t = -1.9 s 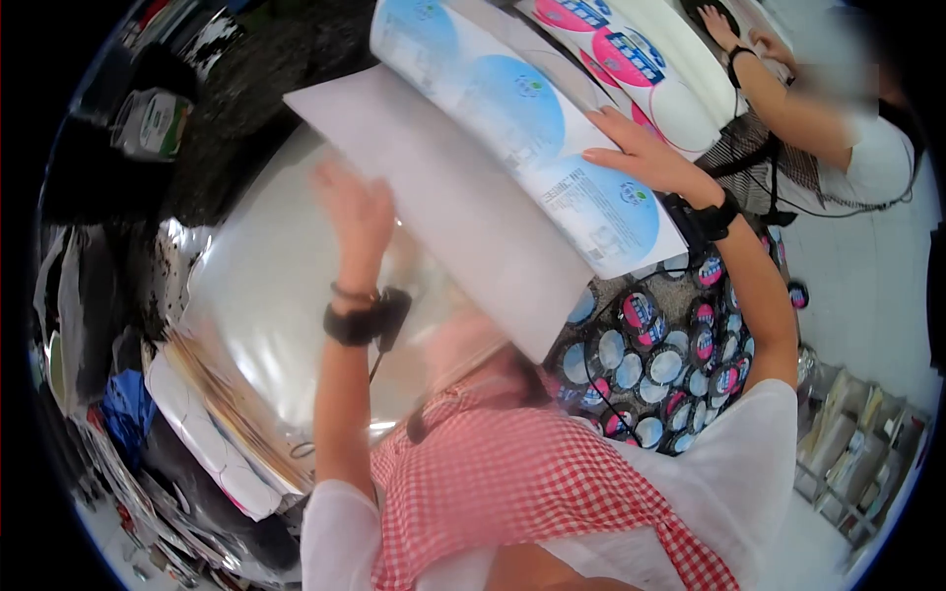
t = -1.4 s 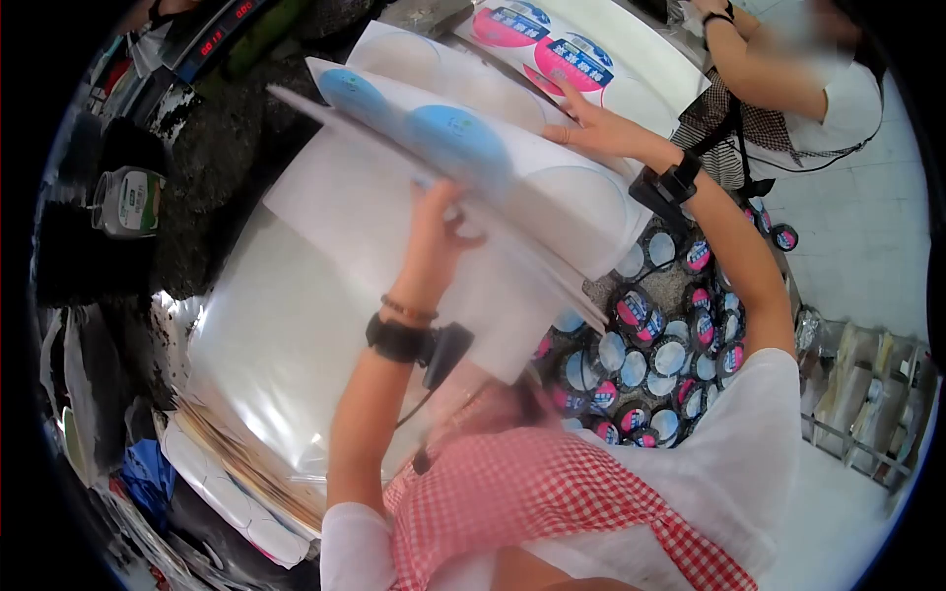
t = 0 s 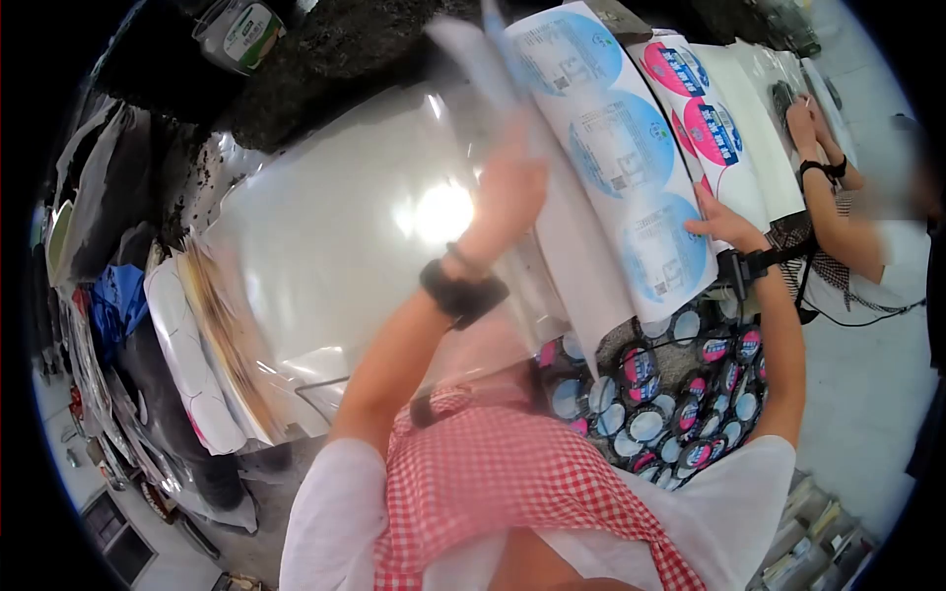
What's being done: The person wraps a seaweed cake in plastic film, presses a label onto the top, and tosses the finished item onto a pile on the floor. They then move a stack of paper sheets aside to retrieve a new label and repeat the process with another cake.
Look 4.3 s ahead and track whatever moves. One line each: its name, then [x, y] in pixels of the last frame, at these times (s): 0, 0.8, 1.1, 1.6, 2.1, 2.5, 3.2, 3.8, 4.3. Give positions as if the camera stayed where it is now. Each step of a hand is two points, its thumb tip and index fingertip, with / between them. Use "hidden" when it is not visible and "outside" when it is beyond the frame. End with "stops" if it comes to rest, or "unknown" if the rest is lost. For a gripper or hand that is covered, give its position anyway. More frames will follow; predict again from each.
white-backed label sheet: [618, 155] [551, 193] [519, 199] stops
flat gray stone: [621, 19] [621, 19] [621, 19] [621, 19] [608, 11] [601, 11] [593, 18] stops
left hand: [556, 162]/[520, 119] [545, 183]/[549, 150] [584, 186]/[604, 160] [638, 158]/[656, 140] [640, 158]/[651, 141] [644, 155]/[658, 135] [639, 157]/[650, 139] [369, 448]/[371, 414] [598, 232]/[604, 178]
right hand: [683, 230]/[678, 185] [687, 214]/[681, 197] [684, 210]/[677, 205] [653, 67]/[660, 67] [627, 13]/[625, 17] [627, 10]/[621, 10] [640, 127]/[647, 106] [770, 296]/[774, 301] [691, 274]/[697, 266]

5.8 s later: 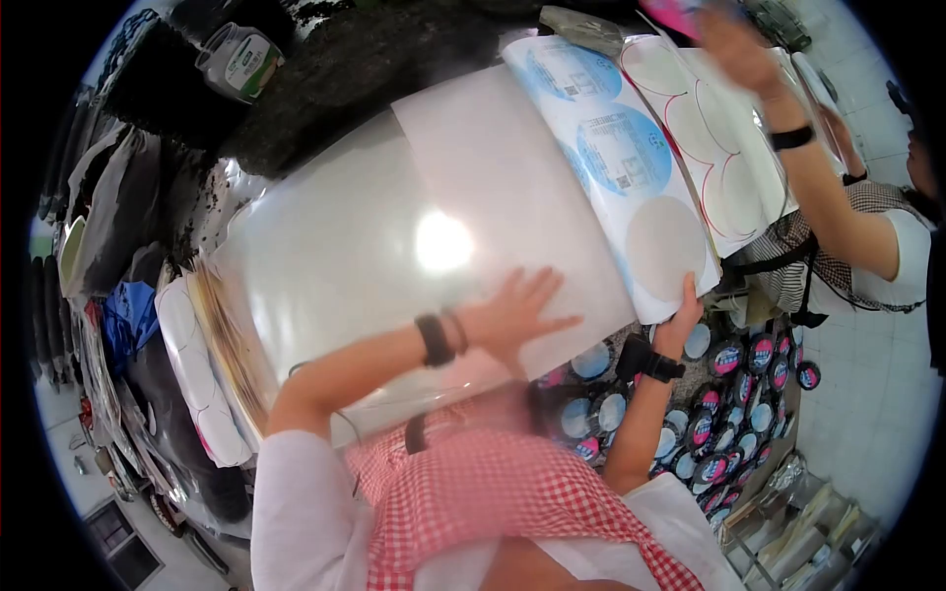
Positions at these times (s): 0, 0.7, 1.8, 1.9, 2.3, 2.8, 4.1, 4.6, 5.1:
stack of blue round label sheets: [621, 165] [625, 159] [640, 152] stops
left hand: [531, 361]/[575, 312] [551, 364]/[555, 354] [330, 419]/[344, 390] [439, 316]/[479, 277] [620, 161]/[629, 126] [620, 155]/[628, 126] [330, 380]/[323, 347] [305, 334]/[283, 308] [307, 336]/[277, 315]
right hand: [688, 273]/[687, 265] [693, 266]/[687, 258] [578, 69]/[615, 63] [561, 51]/[612, 41] [551, 33]/[598, 21] [567, 52]/[608, 26] [364, 48]/[335, 34] [395, 350]/[358, 332] [363, 315]/[373, 269]

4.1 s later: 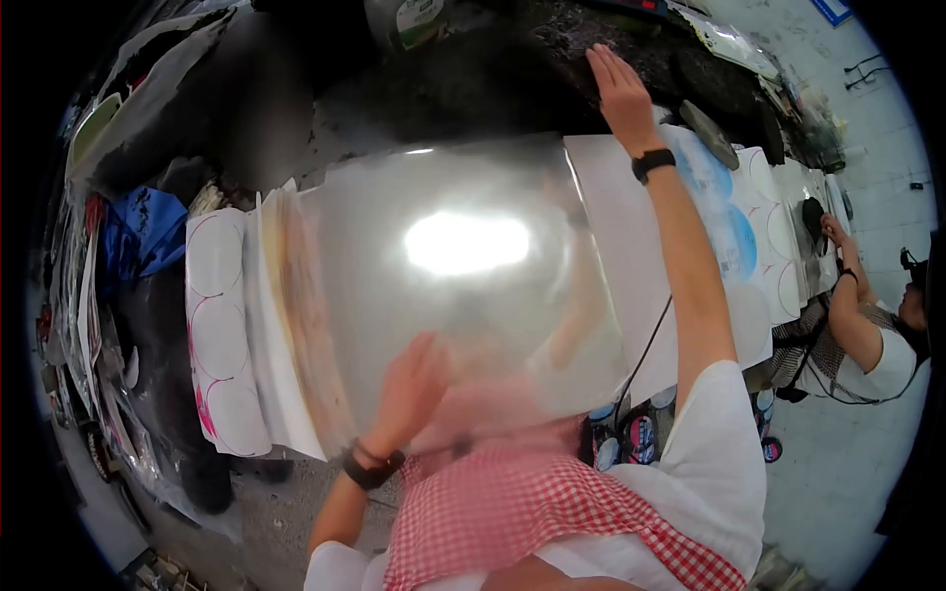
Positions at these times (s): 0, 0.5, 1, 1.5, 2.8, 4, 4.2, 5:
round dark seaweed cake: hidden [478, 322] [471, 321] [469, 313] [482, 309] [470, 290] [469, 289] [462, 295]
clear plastic film sheet: [466, 288] [466, 288] [466, 288] [466, 288] [476, 304] [467, 254] [467, 256] [463, 283]
left hand: [443, 382]/[444, 345] [429, 325]/[396, 289] [437, 329]/[398, 295] [425, 404]/[421, 370] [416, 322]/[410, 320] [481, 314]/[476, 292] [471, 297]/[465, 283] [472, 305]/[459, 280]
right hand: [602, 78]/[591, 51] [532, 363]/[508, 338] [510, 322]/[535, 280] [459, 349]/[447, 316] [498, 358]/[501, 347] [482, 314]/[486, 286] [485, 300]/[494, 278] [470, 305]/[471, 281]

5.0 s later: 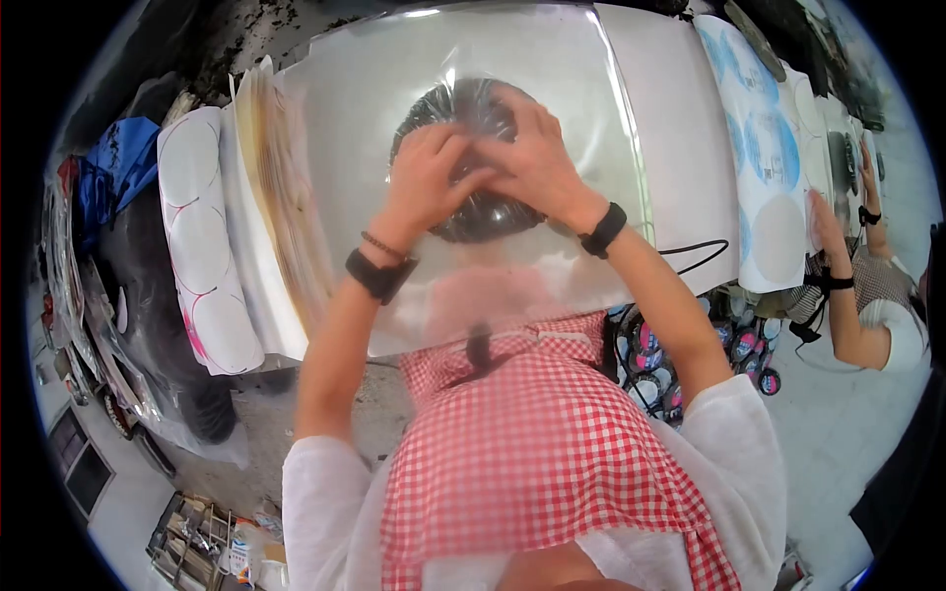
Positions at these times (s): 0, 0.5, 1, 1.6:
round dark seaweed cake: [473, 160] [475, 160] [483, 162] [494, 163]
left hand: [485, 172]/[469, 143] [490, 174]/[468, 136] [491, 157]/[506, 124] [504, 157]/[497, 151]
right hand: [483, 171]/[485, 143] [482, 164]/[490, 120] [507, 185]/[533, 129] [728, 162]/[754, 159]

